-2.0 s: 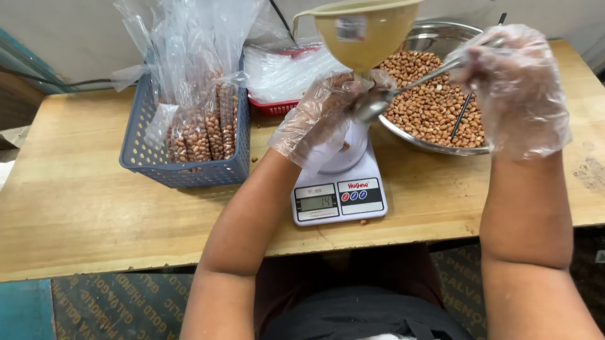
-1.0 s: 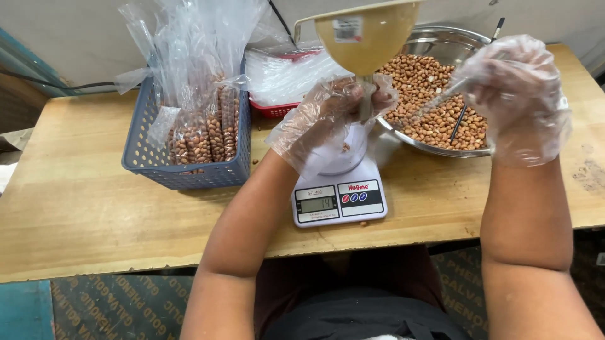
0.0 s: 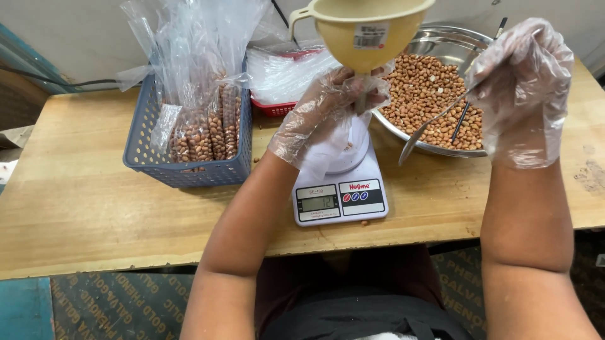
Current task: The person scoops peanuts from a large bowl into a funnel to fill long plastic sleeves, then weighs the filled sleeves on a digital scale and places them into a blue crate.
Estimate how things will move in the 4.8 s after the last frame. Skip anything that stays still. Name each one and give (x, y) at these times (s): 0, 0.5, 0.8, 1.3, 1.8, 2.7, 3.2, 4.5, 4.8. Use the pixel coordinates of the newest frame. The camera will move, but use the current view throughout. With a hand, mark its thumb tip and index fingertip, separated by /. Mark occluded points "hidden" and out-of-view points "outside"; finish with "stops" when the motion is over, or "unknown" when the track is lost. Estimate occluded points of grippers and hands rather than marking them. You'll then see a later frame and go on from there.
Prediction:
beige plastic funnel: (367, 34) (402, 58) (393, 62) (388, 64) (357, 37) (349, 36) (338, 33) (448, 66) (453, 58)
metal spoon: (440, 115) (460, 49) (469, 49) (461, 49) (412, 96) (441, 97) (463, 88) (456, 115) (456, 115)
clear plastic peanut sleeve: (355, 130) (356, 136) (354, 136) (352, 137) (352, 130) (354, 130) (354, 128) (364, 129) (374, 122)
left hand: (361, 91)/(375, 65) (380, 103)/(390, 85) (375, 106)/(387, 94) (367, 112)/(385, 98) (364, 87)/(372, 82) (354, 80)/(372, 81) (348, 74)/(367, 75) (389, 110)/(384, 78) (379, 117)/(385, 86)
right hand: (523, 37)/(513, 54) (573, 10)/(536, 27) (530, 14)/(531, 26) (563, 16)/(530, 26) (460, 40)/(463, 56) (497, 40)/(489, 55) (523, 40)/(527, 39) (479, 59)/(478, 55) (468, 48)/(487, 24)

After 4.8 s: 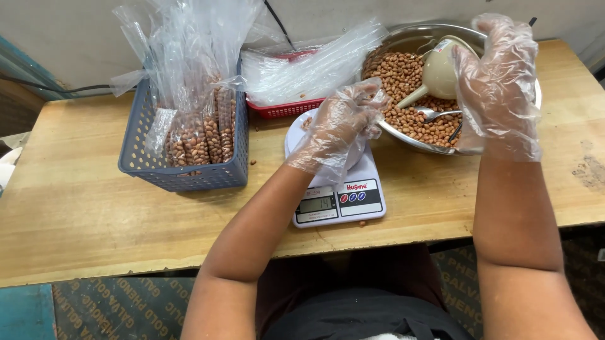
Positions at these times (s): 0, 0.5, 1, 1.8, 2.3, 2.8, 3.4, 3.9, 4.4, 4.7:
clear plastic peanut sleeve: (367, 123) (386, 91) (391, 95) (339, 120) (334, 136) (332, 138) (332, 138) (330, 136) (244, 100) (210, 70)
left hand: (373, 118)/(378, 86) (381, 110)/(379, 55) (390, 102)/(386, 57) (311, 120)/(306, 116) (300, 110)/(295, 98) (263, 108)/(279, 75) (267, 113)/(279, 74) (283, 125)/(293, 87) (330, 169)/(334, 130) (331, 171)/(335, 137)
right hand: (460, 46)/(478, 22) (409, 76)/(401, 75) (407, 84)/(402, 86) (401, 85)/(399, 87) (390, 131)/(393, 127) (539, 40)/(511, 37) (453, 140)/(409, 121) (471, 97)/(393, 81) (267, 52)/(275, 82) (230, 31)/(245, 18)

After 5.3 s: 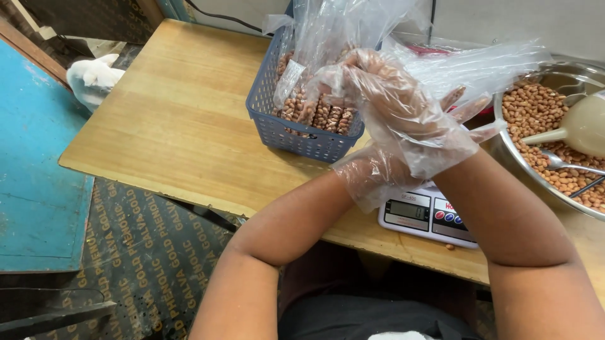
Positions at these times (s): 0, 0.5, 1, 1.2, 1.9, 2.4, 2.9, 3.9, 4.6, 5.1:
beige plastic funnel: (586, 127) (586, 127) (586, 127) (586, 127) (586, 127) (586, 127) (586, 127) (586, 127) (598, 116) outside
clear plastic peanut sleeve: (317, 90) (305, 98) (305, 98) (305, 98) hidden hidden hidden hidden hidden hidden
clear plastic peanut sleeve: hidden hidden hidden hidden hidden hidden (497, 72) (495, 158) (517, 181) (511, 187)
left hand: (436, 166)/(428, 138) (429, 159)/(431, 124) (447, 162)/(468, 116) (469, 175)/(506, 125) (528, 187)/(550, 145) (540, 192)/(564, 147) (546, 188)/(564, 150) (518, 101)/(510, 97) (536, 120)/(521, 117) (520, 117)/(512, 114)
right hand: (448, 96)/(412, 72) (316, 57)/(316, 31) (494, 39)/(444, 16) outside/(542, 21) (569, 61)/(553, 58) (511, 56)/(514, 64) (520, 56)/(544, 56) (483, 205)/(490, 209) outside outside

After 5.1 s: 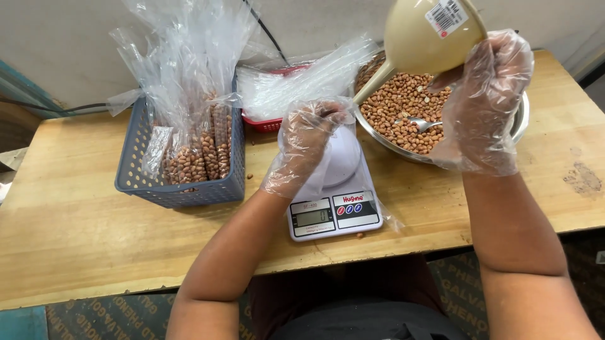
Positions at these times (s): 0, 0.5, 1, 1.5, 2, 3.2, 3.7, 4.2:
beige plastic funnel: (427, 36) (416, 43) (405, 48) (406, 48) (401, 53) (389, 66) (387, 68) (354, 79)
clear plastic peanut sleeve: (367, 170) (366, 176) (369, 176) (356, 180) (360, 189) (359, 181) (347, 185) (374, 185)
left hand: (346, 112)/(341, 110) (348, 115)/(348, 113) (348, 117)/(346, 111) (352, 117)/(352, 108) (358, 116)/(359, 111) (366, 118)/(363, 89) (378, 129)/(372, 100) (358, 117)/(353, 103)
right hand: (483, 39)/(467, 48) (464, 52)/(457, 55) (452, 64)/(443, 63) (456, 63)/(445, 61) (452, 69)/(442, 69) (433, 104)/(420, 84) (404, 109)/(407, 99) (461, 81)/(459, 91)

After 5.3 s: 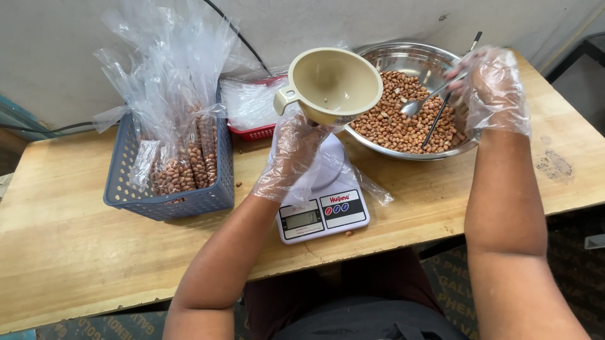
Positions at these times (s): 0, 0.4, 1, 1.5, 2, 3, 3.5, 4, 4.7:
beige plastic funnel: (333, 87) (336, 101) (344, 100) (354, 52) (323, 60) (292, 58) (294, 58) (293, 58) (319, 48)
metal spoon: (435, 93) (435, 80) (407, 54) (475, 94) (408, 105) (394, 102) (374, 94) (373, 95) (434, 74)
clear plastic peanut sleeve: (363, 178) (351, 165) (357, 169) (361, 176) (361, 180) (354, 166) (352, 172) (350, 168) (356, 140)
left hand: (335, 123)/(331, 112) (316, 120)/(312, 131) (328, 125)/(326, 130) (354, 104)/(363, 76) (339, 110)/(349, 92) (320, 104)/(327, 91) (322, 96)/(330, 94) (317, 96)/(334, 97) (365, 85)/(333, 66)
right hand: (470, 52)/(463, 62) (471, 54)/(468, 56) (467, 23)/(458, 31) (527, 24)/(521, 20) (447, 48)/(446, 63) (435, 50)/(436, 61) (433, 45)/(433, 60) (432, 46)/(433, 56) (500, 39)/(480, 45)

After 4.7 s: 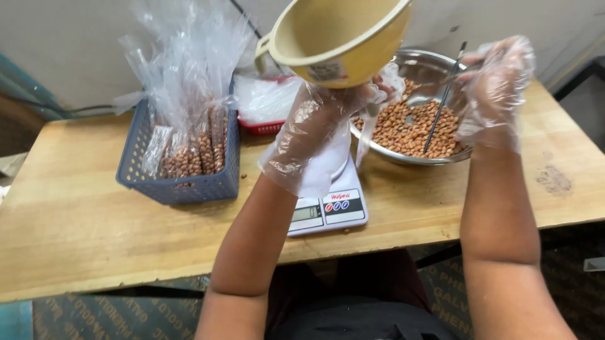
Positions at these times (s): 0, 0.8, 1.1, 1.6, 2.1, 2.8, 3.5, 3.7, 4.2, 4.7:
beige plastic funnel: (338, 42) (344, 67) (358, 81) (362, 88) (350, 58) (328, 49) (336, 48) (368, 65) (433, 45) (420, 85)
metal spoon: (446, 78) (452, 75) (464, 52) (438, 55) (415, 73) (380, 98) (430, 126) stops
clear plastic peanut sleeve: (366, 132) (360, 156) (361, 157) (361, 157) (358, 154) (353, 156) (355, 153) (361, 158) (360, 155) (359, 152)
left hand: (379, 81)/(350, 60) (334, 104)/(335, 107) (345, 113)/(341, 114) (351, 121)/(342, 117) (352, 103)/(358, 84) (338, 92)/(353, 88) (345, 101)/(350, 80) (357, 115)/(363, 96) (357, 109)/(357, 99) (365, 107)/(368, 83)
right hand: (512, 48)/(492, 53) (519, 45)/(504, 47) (539, 31)/(536, 36) (517, 29)/(507, 38) (513, 47)/(518, 20) (433, 61)/(433, 68) (450, 94)/(458, 105) (453, 73)/(451, 35) (460, 45)/(459, 57) (352, 140)/(342, 135)

